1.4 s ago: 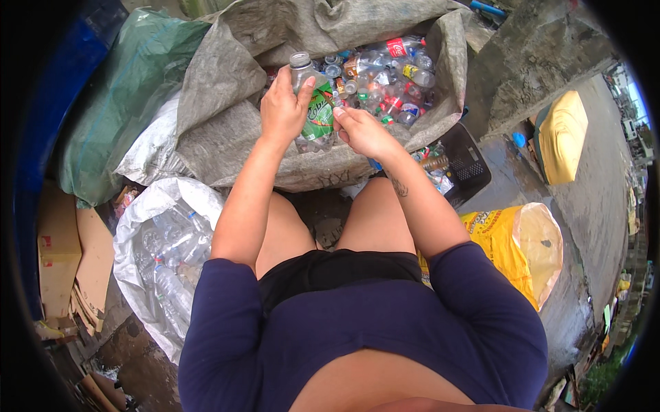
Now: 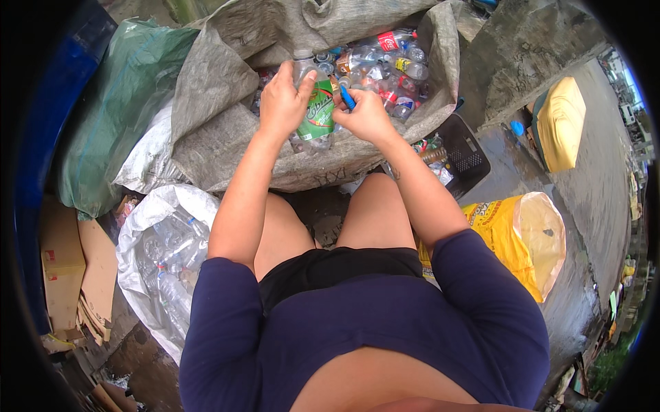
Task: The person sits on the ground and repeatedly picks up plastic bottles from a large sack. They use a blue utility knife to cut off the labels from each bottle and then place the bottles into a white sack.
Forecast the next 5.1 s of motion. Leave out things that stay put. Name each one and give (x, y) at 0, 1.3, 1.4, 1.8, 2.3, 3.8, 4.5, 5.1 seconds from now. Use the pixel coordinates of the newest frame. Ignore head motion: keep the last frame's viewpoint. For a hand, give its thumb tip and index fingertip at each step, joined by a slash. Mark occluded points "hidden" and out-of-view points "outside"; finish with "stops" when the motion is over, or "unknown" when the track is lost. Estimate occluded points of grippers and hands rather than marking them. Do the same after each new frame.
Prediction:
blue utility knife: (348, 98) (384, 136) (422, 139) (459, 203) (477, 131) (301, 89) (363, 184) (336, 103)
clear plastic soda bottle: (312, 101) (260, 67) (235, 78) (134, 254) hidden hidden hidden hidden
green bottle label: (318, 110) (338, 126) (379, 115) (451, 176) hidden hidden hidden hidden
small C2 tea bottle: hidden hidden hidden hidden hidden (273, 87) (270, 100) (304, 108)
red C2 label: hidden hidden hidden hidden hidden (272, 86) (271, 103) (305, 113)
red bottle cap: hidden hidden hidden hidden hidden (249, 67) (239, 63) (292, 62)
left hand: (315, 73)/(296, 68) (226, 50)/(224, 59) (200, 67)/(201, 73) (118, 240)/(113, 243) (145, 236)/(121, 240) (250, 71)/(257, 64) (226, 65)/(247, 58) (280, 59)/(302, 63)
right hand: (332, 114)/(338, 107) (371, 129)/(371, 130) (413, 128)/(415, 129) (460, 182)/(460, 185) (462, 124)/(464, 125) (284, 94)/(295, 81) (318, 137)/(324, 159) (326, 128)/(330, 112)

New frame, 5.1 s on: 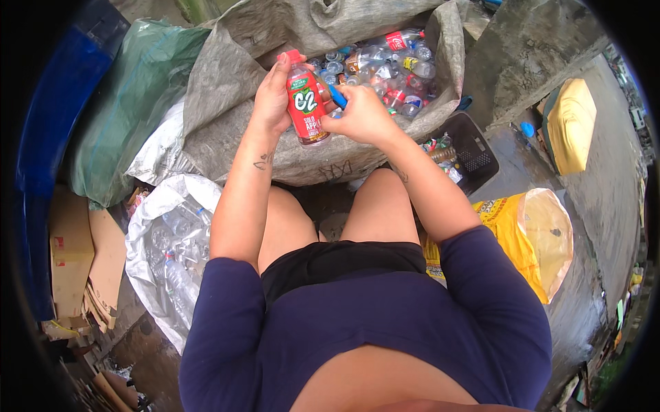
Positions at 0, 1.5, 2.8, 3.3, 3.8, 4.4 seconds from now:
blue utility knife: (336, 96) (397, 85) (408, 106) (395, 114) (513, 175) (580, 232)
small C2 tea bottle: (305, 101) (323, 100) (365, 129) (350, 143) (324, 180) (152, 257)
red C2 label: (305, 104) (359, 95) (422, 185) (422, 185) hidden hidden
red bottle cap: (293, 58) (316, 66) (388, 118) (377, 123) (385, 132) hidden
left hand: (281, 55)/(303, 59) (335, 127)/(337, 99) (350, 145)/(349, 117) (339, 170)/(347, 144) (298, 195)/(337, 193) (163, 263)/(145, 263)
right hand: (326, 120)/(330, 105) (380, 80)/(379, 80) (399, 105)/(409, 122) (376, 132)/(378, 121) (388, 142)/(375, 127) (570, 227)/(587, 221)

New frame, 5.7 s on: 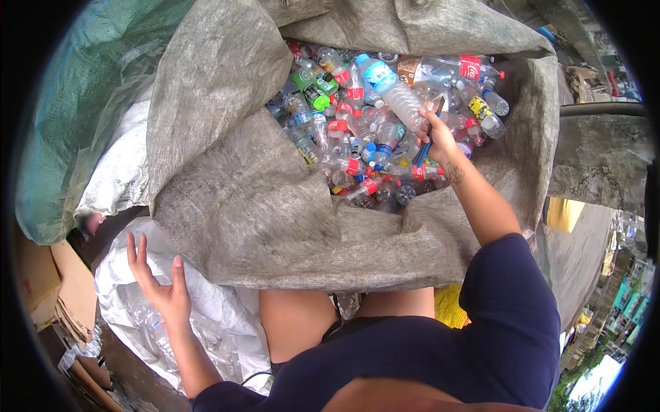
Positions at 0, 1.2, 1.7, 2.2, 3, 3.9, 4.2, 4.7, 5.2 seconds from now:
blue utility knife: (426, 144) (491, 323) (494, 310) (506, 323) (518, 251) (502, 282) (499, 317) (557, 327) (569, 293)
clear ribbed water bottle: (396, 95) (409, 315) (420, 325) (426, 323) (371, 311) (443, 282) (427, 301) (139, 344) (192, 350)
light blue bottle label: (379, 76) (423, 306) (438, 342) (447, 341) (505, 241) hidden hidden hidden hidden
light blue bottle cap: (362, 61) (463, 281) (487, 322) (500, 317) (424, 249) (480, 292) (480, 323) hidden hidden
left hand: (176, 257)/(145, 234) (394, 344)/(429, 278) (438, 367)/(455, 308) (443, 364)/(463, 311) (377, 329)/(381, 257) (419, 311)/(451, 289) (398, 335)/(424, 290) (147, 340)/(119, 314) (152, 325)/(122, 319)
right hand: (423, 110)/(421, 116) (458, 349)/(463, 314) (464, 334)/(471, 307) (472, 350)/(488, 316) (507, 249)/(505, 246) (488, 296)/(481, 284) (479, 330)/(493, 311) (547, 330)/(556, 322) (558, 298)/(564, 292)

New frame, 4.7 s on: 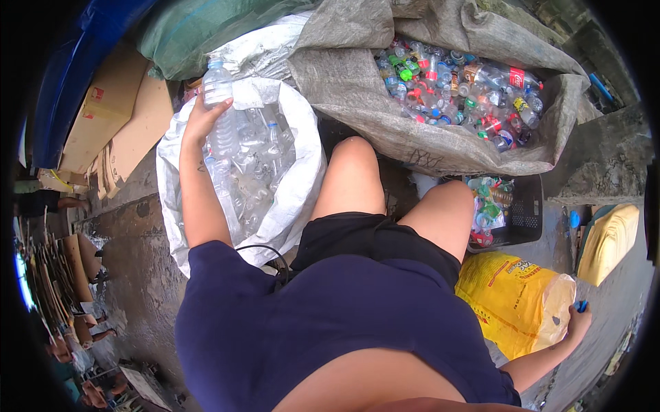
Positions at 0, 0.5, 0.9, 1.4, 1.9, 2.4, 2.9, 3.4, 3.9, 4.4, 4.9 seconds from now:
blue utility knife: (583, 307) (594, 242) (457, 104) (439, 112) (490, 84) (512, 122) (548, 201) (557, 200) (532, 167) (517, 145) (557, 135)
clear ribbed water bottle: (219, 108) (238, 169) (238, 169) hidden hidden hidden hidden hidden hidden hidden hidden
small clear water bottle: hidden hidden hidden (453, 113) (479, 75) (503, 85) (475, 64) (471, 100) (489, 156) (443, 152) (257, 115)
white and blue bottle label: hidden hidden hidden hidden hidden (491, 121) (543, 189) hidden hidden hidden hidden
blue bottle cap: hidden hidden hidden hidden (480, 87) (526, 83) (491, 43) (495, 83) (519, 167) (499, 148) (542, 126)
left hand: (234, 101)/(219, 90) (229, 121)/(206, 108) (248, 115)/(233, 98) (252, 108)/(244, 94) (360, 90)/(358, 59) (483, 97)/(489, 69) (473, 94)/(473, 69) (463, 132)/(465, 98) (459, 161)/(476, 139) (428, 172)/(448, 155) (257, 159)/(246, 128)
right hand: (573, 308)/(582, 303) (584, 245)/(589, 243) (457, 112)/(458, 110) (434, 115)/(445, 114) (478, 79)/(480, 87) (506, 99)/(506, 104) (544, 193)/(542, 194) (549, 185)/(546, 188) (521, 154)/(517, 172) (499, 153)/(499, 146) (536, 141)/(539, 119)

